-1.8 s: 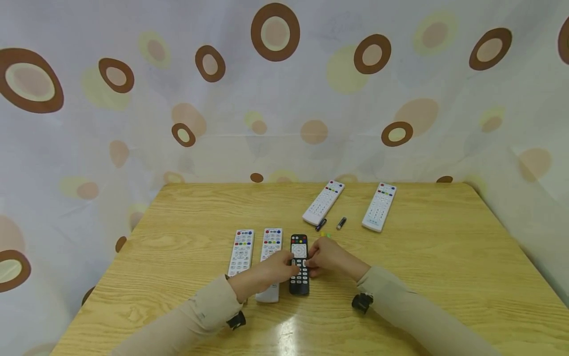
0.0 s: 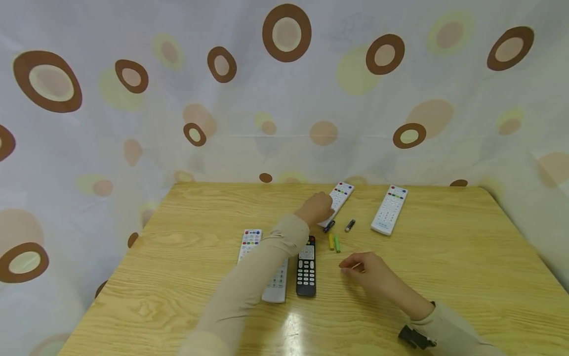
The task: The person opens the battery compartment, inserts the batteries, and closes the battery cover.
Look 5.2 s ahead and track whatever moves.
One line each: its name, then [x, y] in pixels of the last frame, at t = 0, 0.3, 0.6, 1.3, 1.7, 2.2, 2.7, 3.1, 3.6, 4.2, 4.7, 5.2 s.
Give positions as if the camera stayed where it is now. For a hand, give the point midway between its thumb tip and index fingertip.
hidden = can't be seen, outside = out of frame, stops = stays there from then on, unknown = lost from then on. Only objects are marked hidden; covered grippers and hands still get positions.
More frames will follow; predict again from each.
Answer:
long white remote control: [336, 202] [338, 200] [339, 197] [338, 193] [333, 194] [326, 192] [324, 202] [324, 221] [323, 229] stops
white battery cover: hidden hidden hidden hidden hidden [318, 211] [321, 222] [323, 243] [324, 255] [323, 255] [326, 255] [327, 250]
left hand: [335, 210] [339, 214] [339, 209] [337, 202] [335, 200] [329, 195] [322, 206] [322, 224] [322, 236] stops
right hand: [345, 266] [344, 266] [345, 268] [347, 265] [350, 263] [354, 261] [355, 251] [339, 236] [330, 255] [329, 256] [330, 256] [326, 243]

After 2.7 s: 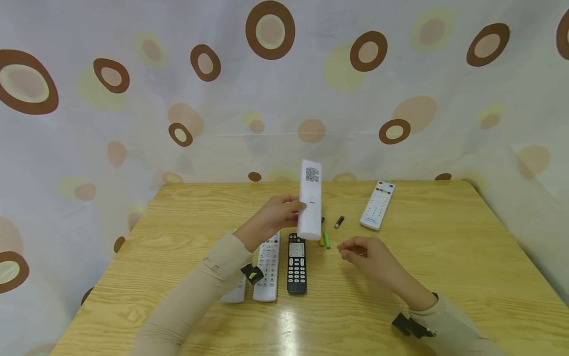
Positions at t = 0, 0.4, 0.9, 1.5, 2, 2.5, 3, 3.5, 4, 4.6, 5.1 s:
long white remote control: [310, 200] [310, 218] [309, 226] [309, 225] [311, 225] [310, 225] [304, 223] [297, 223] [295, 227] [297, 229] [298, 231]
white battery cover: [309, 220] [312, 240] [311, 253] [310, 253] [313, 253] [314, 246] [316, 244] [335, 242] [344, 257] [345, 263] [349, 266]
left hand: [311, 203] [311, 221] [311, 233] [311, 233] [313, 233] [312, 233] [306, 229] [301, 229] [298, 233] stops
right hand: [344, 247] [326, 232] [318, 252] [318, 253] [318, 253] [315, 240] [322, 233] [339, 232] [352, 247] [356, 255] [359, 257]

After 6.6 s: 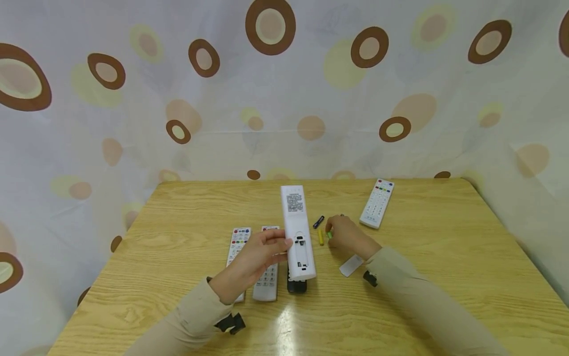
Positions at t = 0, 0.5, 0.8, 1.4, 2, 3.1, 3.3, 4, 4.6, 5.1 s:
green battery: [330, 235] [330, 229] [317, 227] [300, 254] stops
yellow battery: [321, 237] [321, 237] [321, 237] [321, 237] [321, 237] [321, 237] [320, 238] [322, 240] [320, 226] [304, 250]
right hand: [333, 235] [333, 225] [325, 223] [307, 245] [304, 260] [329, 231] [327, 235] [329, 239] [323, 221] [316, 253]

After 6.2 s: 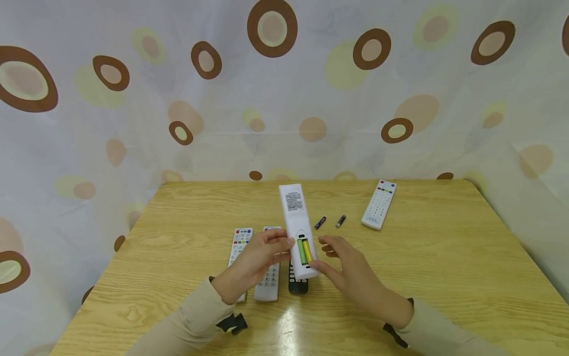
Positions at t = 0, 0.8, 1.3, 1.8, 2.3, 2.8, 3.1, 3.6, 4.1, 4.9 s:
long white remote control: [299, 231] [302, 231] [301, 233] [302, 234] [303, 234] [304, 233] [304, 233] [306, 234] [308, 235] [310, 236]
white battery cover: [353, 265] [353, 265] [353, 265] [350, 269] [345, 268] [346, 256] [343, 245] [330, 249] [317, 259] [315, 261]
right hand: [318, 249] [319, 253] [329, 247] [351, 268] [350, 264] [354, 253] [349, 239] [340, 235] [322, 241] [319, 243]

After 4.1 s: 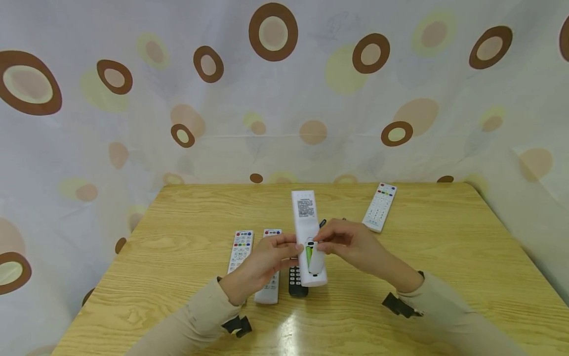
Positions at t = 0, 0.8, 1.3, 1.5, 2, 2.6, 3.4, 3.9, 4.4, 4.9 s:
long white remote control: [309, 237] [310, 238] [310, 237] [310, 236] [311, 238] [310, 235] [318, 225] [323, 232] [330, 261] [330, 274]
left hand: [309, 241] [310, 241] [310, 240] [310, 240] [311, 242] [314, 238] [316, 231] [319, 235] [329, 263] [330, 277]
right hand: [322, 242] [319, 244] [319, 241] [323, 234] [324, 240] [319, 241] [329, 227] [337, 234] [345, 262] [344, 274]

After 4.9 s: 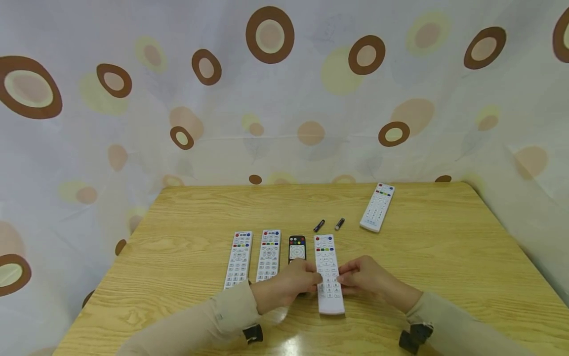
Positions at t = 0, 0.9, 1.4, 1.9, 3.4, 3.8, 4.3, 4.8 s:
white remote control: [377, 208] [377, 208] [377, 208] [374, 209] [377, 207] [364, 206] [349, 208] [338, 212]
left hand: [328, 277] [326, 268] [328, 261] [322, 248] [316, 244] [314, 242] [318, 236] [333, 228]
right hand: [342, 274] [341, 267] [347, 255] [376, 202] [378, 204] [370, 204] [358, 205] [348, 217]

